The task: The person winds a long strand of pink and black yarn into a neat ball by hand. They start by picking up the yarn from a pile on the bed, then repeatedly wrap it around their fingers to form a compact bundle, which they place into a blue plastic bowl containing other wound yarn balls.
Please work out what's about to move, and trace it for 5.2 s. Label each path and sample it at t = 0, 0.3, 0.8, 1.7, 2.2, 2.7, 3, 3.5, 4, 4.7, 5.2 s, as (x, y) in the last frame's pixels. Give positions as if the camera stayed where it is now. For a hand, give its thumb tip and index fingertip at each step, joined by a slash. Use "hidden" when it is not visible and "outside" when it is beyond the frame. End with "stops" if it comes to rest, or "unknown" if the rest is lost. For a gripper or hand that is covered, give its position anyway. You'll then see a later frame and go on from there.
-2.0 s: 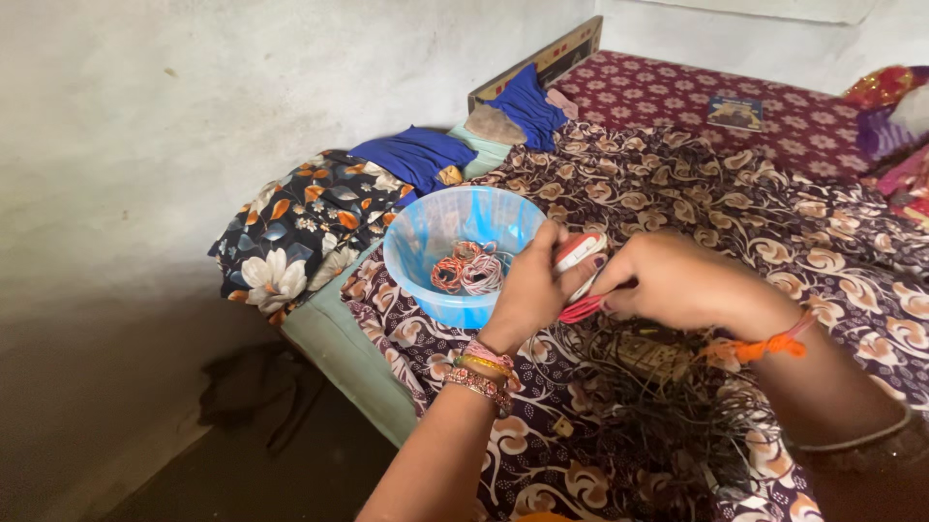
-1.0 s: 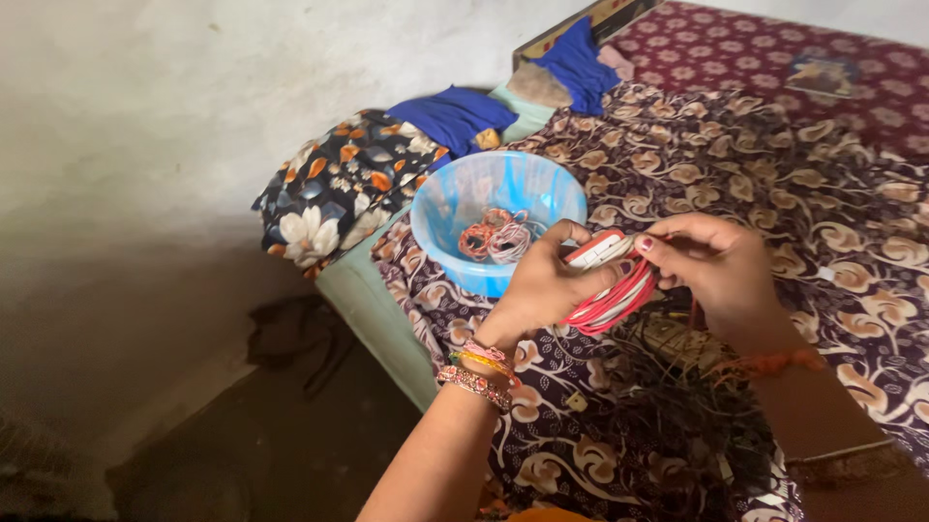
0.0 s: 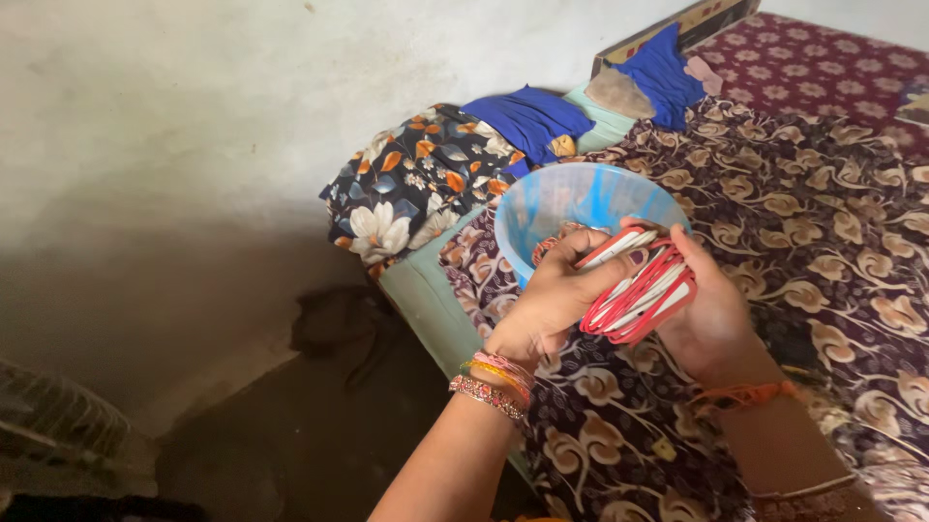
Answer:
white extension board wrapped in red cord: (636, 286) (548, 240) (599, 109) (600, 138) (580, 214) (573, 259) (567, 281) (563, 291) (563, 291) (562, 271) (562, 271)
left hand: (632, 261)/(628, 256) (568, 224)/(560, 216) (562, 98)/(572, 117) (602, 152)/(602, 160) (580, 230)/(579, 233) (574, 276)/(566, 278) (569, 296)/(558, 296) (571, 322)/(562, 314) (575, 295)/(544, 287) (573, 264)/(543, 266) (569, 259)/(547, 257)
right hand: (686, 235)/(633, 234) (618, 210)/(570, 225) (655, 104)/(624, 96) (650, 151)/(619, 149) (608, 232)/(592, 227) (590, 274)/(578, 272) (585, 298)/(573, 296) (572, 304)/(561, 304) (587, 306)/(580, 310) (584, 279)/(582, 284) (587, 263)/(586, 273)

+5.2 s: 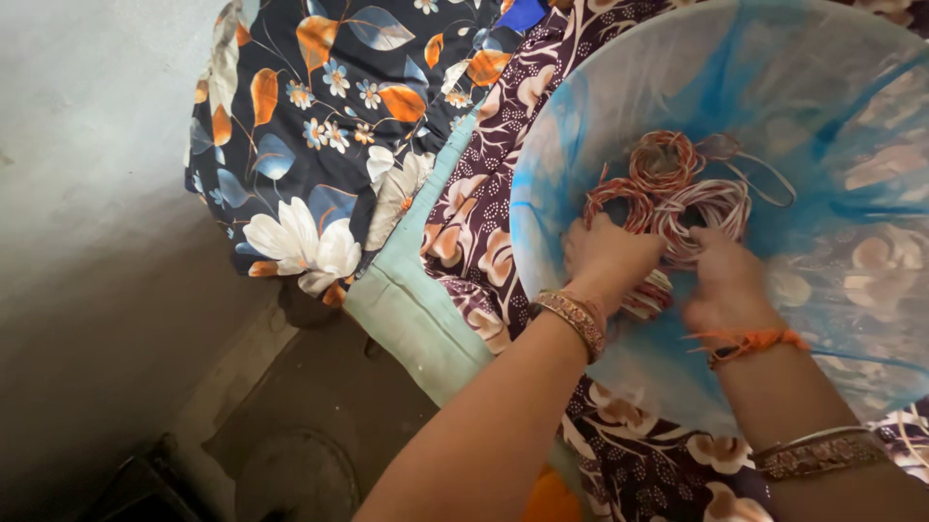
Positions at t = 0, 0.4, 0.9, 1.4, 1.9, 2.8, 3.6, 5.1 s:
left hand: (658, 243)/(600, 219) (687, 253)/(643, 227) (697, 304)/(672, 273) outside/(754, 432) unknown
right hand: (696, 226)/(687, 233) (724, 221)/(707, 218) (782, 253)/(766, 253) outside unknown

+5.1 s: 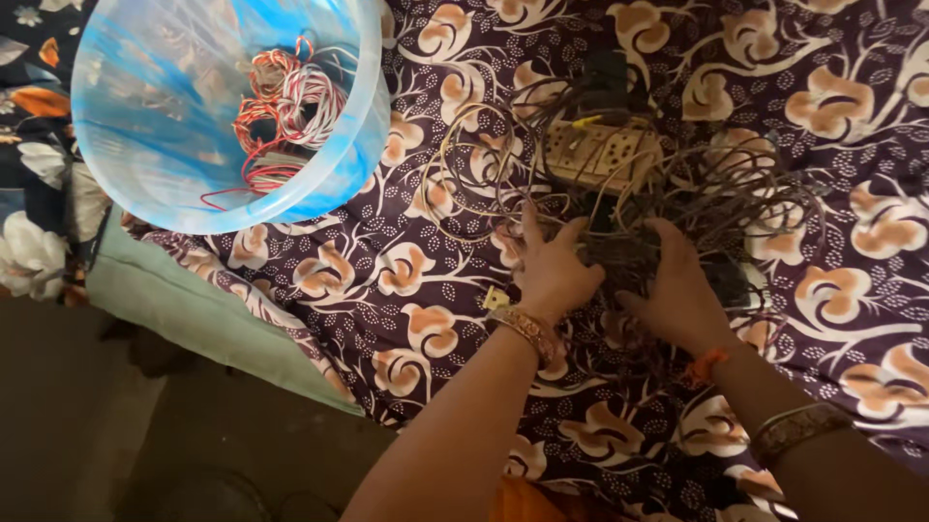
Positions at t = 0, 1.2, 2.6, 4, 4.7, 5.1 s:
tangled pile of dark wires with beige socket: (624, 203) (706, 211) (645, 226) stops
left hand: (598, 274)/(580, 222) (680, 272)/(661, 210) unknown
right hand: (618, 298)/(651, 222) (774, 219)/(800, 126) (877, 84)/(883, 123) unknown

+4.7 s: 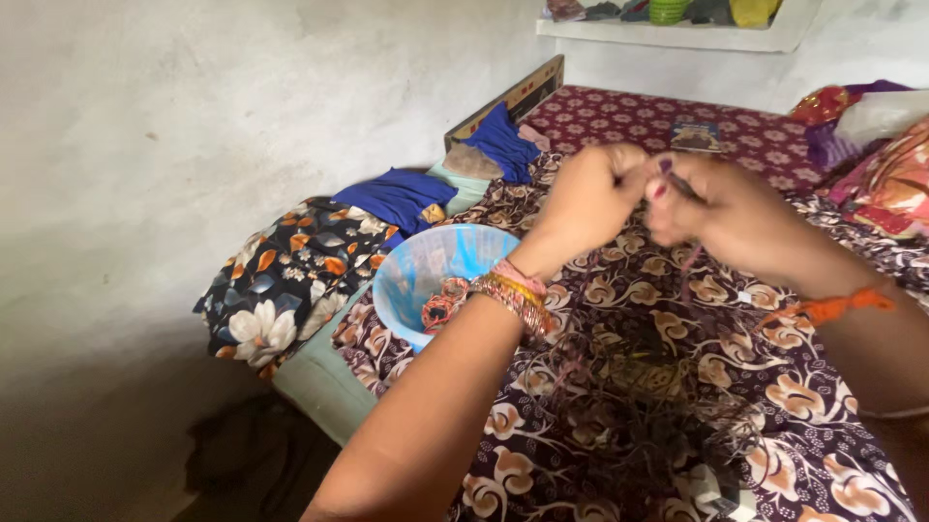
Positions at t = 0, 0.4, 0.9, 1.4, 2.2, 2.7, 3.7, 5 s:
pink and black twisted wire with beige plug: (660, 177) (616, 161) (616, 220) (640, 173) (624, 212) (651, 163) (667, 129) (632, 173)
left hand: (654, 168)/(648, 187) (567, 262)/(558, 277) (593, 221)/(596, 223) (617, 226)/(616, 250) (627, 218)/(642, 209) (647, 235)/(648, 234) (623, 230)/(620, 232) (600, 195)/(618, 187)
right hand: (654, 191)/(649, 207) (674, 138)/(672, 161) (670, 199)/(677, 164) (673, 161)/(659, 184) (623, 220)/(612, 194) (679, 143)/(668, 166) (724, 122)/(711, 135) (660, 186)/(652, 207)

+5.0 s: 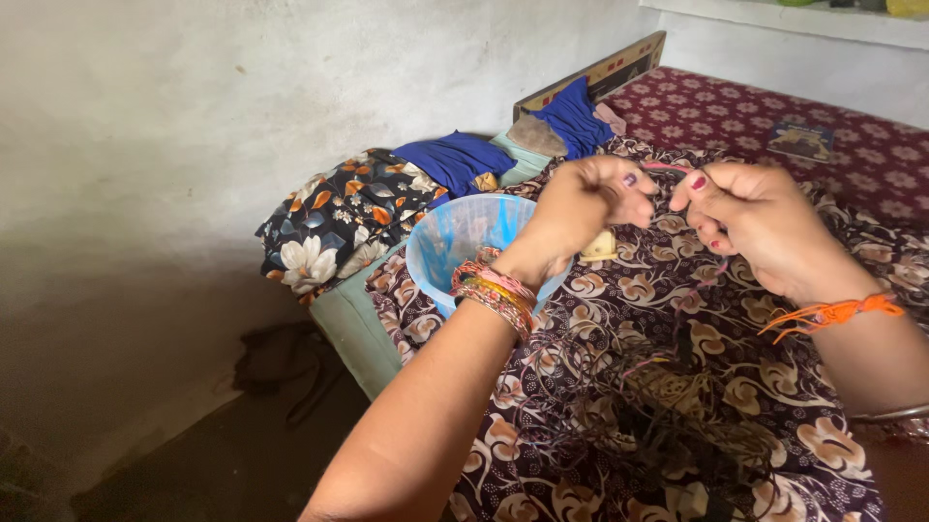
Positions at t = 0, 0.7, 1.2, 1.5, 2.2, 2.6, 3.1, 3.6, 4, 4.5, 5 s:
pink and black twisted wire with beige plug: (663, 168) (666, 191) (640, 219) (645, 218) (633, 238) (655, 228) (626, 214) (598, 201) (588, 248) (610, 242) (633, 234)
left hand: (623, 187)/(645, 181) (628, 200)/(650, 219) (642, 227)/(679, 187) (631, 214)/(653, 173) (621, 242)/(650, 208) (632, 237)/(671, 232) (605, 207)/(618, 203) (577, 221)/(589, 195) (568, 202)/(598, 238) (588, 228)/(602, 230) (617, 245)/(623, 243)
right hand: (692, 187)/(679, 210) (702, 195)/(698, 206) (683, 249)/(675, 282) (684, 275)/(669, 291) (695, 273)/(660, 269) (671, 214)/(671, 202) (651, 202)/(635, 198) (619, 212)/(608, 207) (605, 227)/(592, 215) (632, 225)/(621, 226) (662, 212)/(646, 226)

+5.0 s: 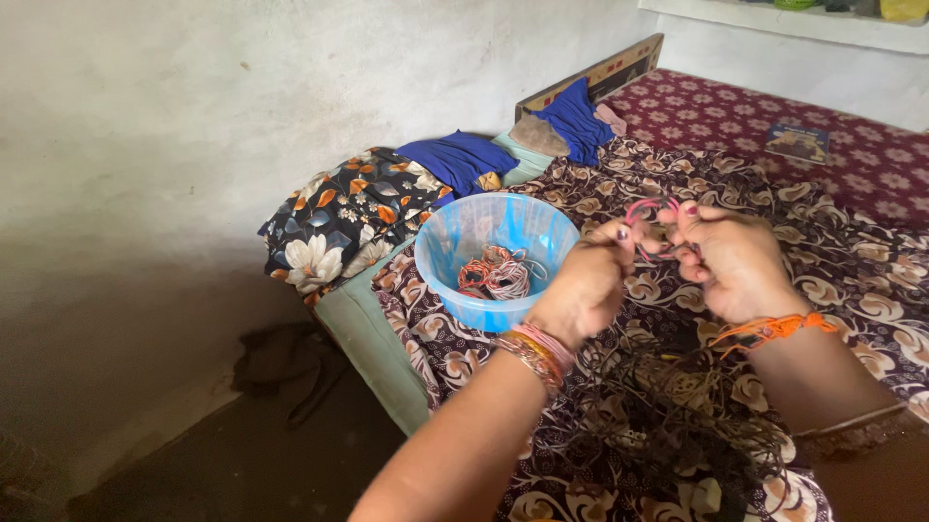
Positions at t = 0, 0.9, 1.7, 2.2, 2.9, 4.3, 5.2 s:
pink and black twisted wire with beige plug: (655, 229) (643, 238) (648, 251) (660, 269) (629, 237) (634, 232) (696, 291)
left hand: (638, 240)/(645, 238) (621, 250)/(625, 231) (628, 275)/(638, 269) (633, 251)/(648, 234) (606, 225)/(612, 219) (635, 255)/(646, 251) (690, 259)/(696, 279)
right hand: (684, 207)/(666, 221) (678, 220)/(674, 222) (669, 241)/(661, 218) (663, 232)/(640, 217) (707, 228)/(699, 251) (655, 259)/(651, 242) (706, 257)/(696, 257)

